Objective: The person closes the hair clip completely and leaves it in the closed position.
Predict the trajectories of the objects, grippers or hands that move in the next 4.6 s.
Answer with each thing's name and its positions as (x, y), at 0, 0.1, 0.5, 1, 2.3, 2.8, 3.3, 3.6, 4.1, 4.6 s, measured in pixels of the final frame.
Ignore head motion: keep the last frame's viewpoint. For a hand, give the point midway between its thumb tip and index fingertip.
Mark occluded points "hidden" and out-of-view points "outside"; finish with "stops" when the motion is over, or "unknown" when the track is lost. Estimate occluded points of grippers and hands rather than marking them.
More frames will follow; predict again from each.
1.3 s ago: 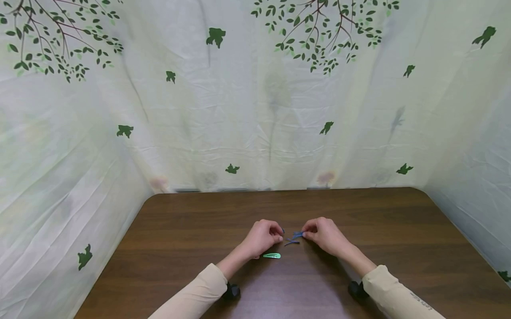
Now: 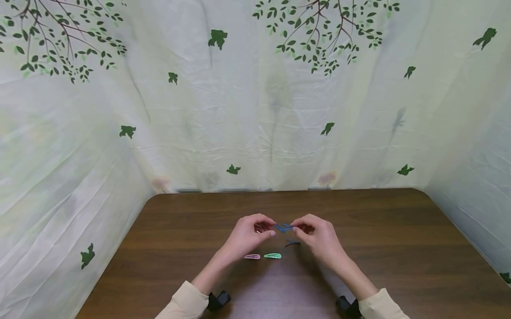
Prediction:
blue snap hair clip: (285, 227) (285, 228) (282, 236) (282, 245) (276, 255) (274, 255) (273, 254) (272, 255) (274, 263) (274, 257)
left hand: (268, 229) (267, 230) (265, 240) (262, 249) (265, 258) (264, 257) (261, 255) (261, 257) (262, 265) (263, 259)
right hand: (284, 229) (284, 229) (281, 237) (281, 246) (274, 257) (272, 257) (272, 257) (272, 258) (274, 261) (272, 256)

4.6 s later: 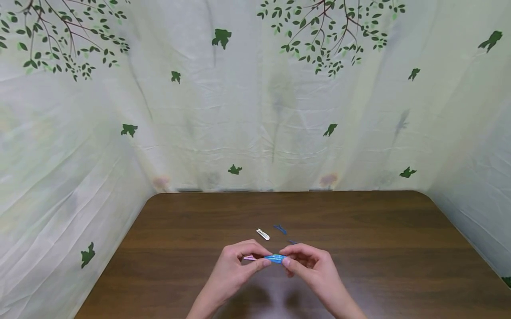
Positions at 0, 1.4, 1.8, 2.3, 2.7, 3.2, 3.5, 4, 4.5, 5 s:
blue snap hair clip: (276, 259) (285, 254) (290, 251) (297, 250) (298, 251) (298, 253) stops
left hand: (265, 260) (272, 256) (276, 253) (282, 252) (284, 253) (284, 255) (284, 256) (285, 258) (283, 254) (276, 246)
right hand: (274, 257) (280, 257) (286, 254) (292, 252) (293, 253) (292, 255) (293, 255) (294, 256) (294, 251) (294, 243)

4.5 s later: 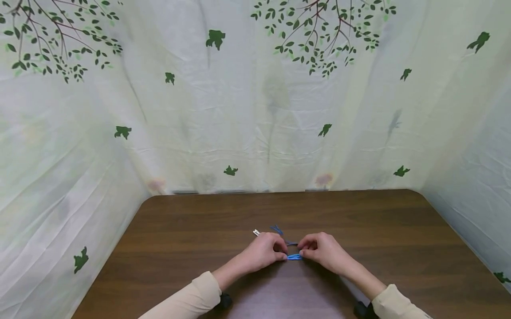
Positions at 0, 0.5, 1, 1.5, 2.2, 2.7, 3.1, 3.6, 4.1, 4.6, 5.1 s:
blue snap hair clip: (291, 243) (291, 243) (290, 243) (291, 244) (291, 240) (288, 238) (285, 240) (283, 245) (281, 251) (275, 257) (273, 258)
left hand: (280, 255) (273, 247) (270, 246) (269, 246) (268, 242) (267, 240) (264, 243) (260, 250) (259, 255) (263, 259) (262, 260)
right hand: (291, 251) (290, 243) (286, 245) (286, 245) (285, 241) (283, 239) (281, 241) (280, 245) (278, 251) (273, 256) (271, 259)

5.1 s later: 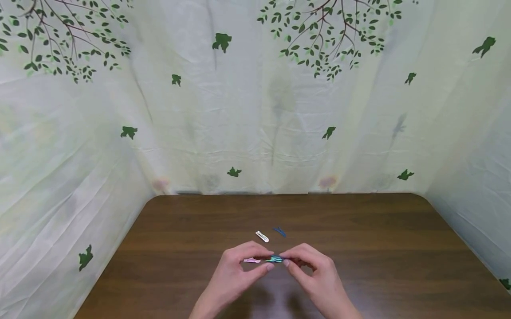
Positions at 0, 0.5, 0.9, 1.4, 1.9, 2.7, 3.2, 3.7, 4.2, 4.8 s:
blue snap hair clip: (277, 259) (276, 260) (276, 261) (278, 263) (278, 262) (274, 266) (266, 273) (257, 274) (253, 275) (251, 276)
left hand: (266, 261) (263, 261) (263, 263) (266, 263) (265, 263) (261, 268) (253, 273) (244, 275) (240, 276) (237, 275)
right hand: (275, 260) (275, 262) (277, 262) (277, 261) (275, 262) (270, 269) (263, 275) (255, 278) (252, 278) (250, 277)

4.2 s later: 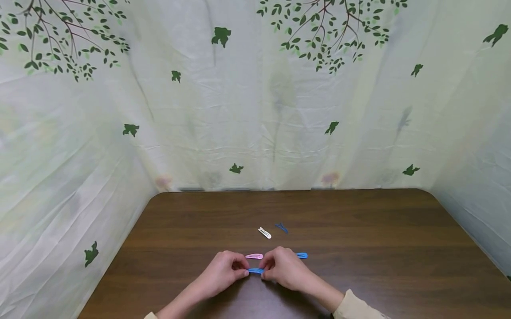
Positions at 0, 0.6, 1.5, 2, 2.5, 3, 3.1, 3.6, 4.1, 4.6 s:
left hand: (242, 272) (239, 271) (237, 261) (239, 243) (243, 240) (245, 234) stops
right hand: (254, 274) (252, 273) (259, 261) (266, 245) (264, 238) (260, 236) (259, 236) (259, 236) (261, 236) (264, 233)

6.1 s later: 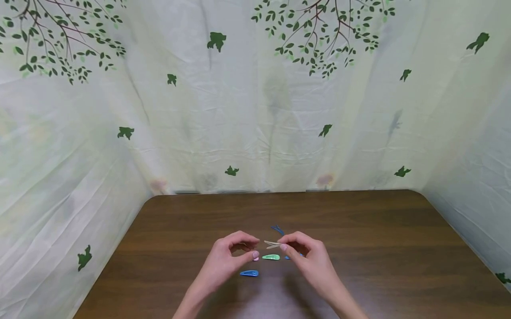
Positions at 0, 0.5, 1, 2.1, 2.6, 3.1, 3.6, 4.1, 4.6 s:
white snap hair clip: (273, 245) (273, 249) (270, 253) (270, 257) (272, 254) (272, 253) (272, 255) (272, 256) (276, 259)
left hand: (252, 248) (254, 251) (258, 256) (259, 260) (261, 257) (259, 256) (260, 259) stops
right hand: (272, 245) (274, 249) (270, 253) (268, 257) (270, 254) (269, 254) (268, 257) (268, 259) (272, 262)

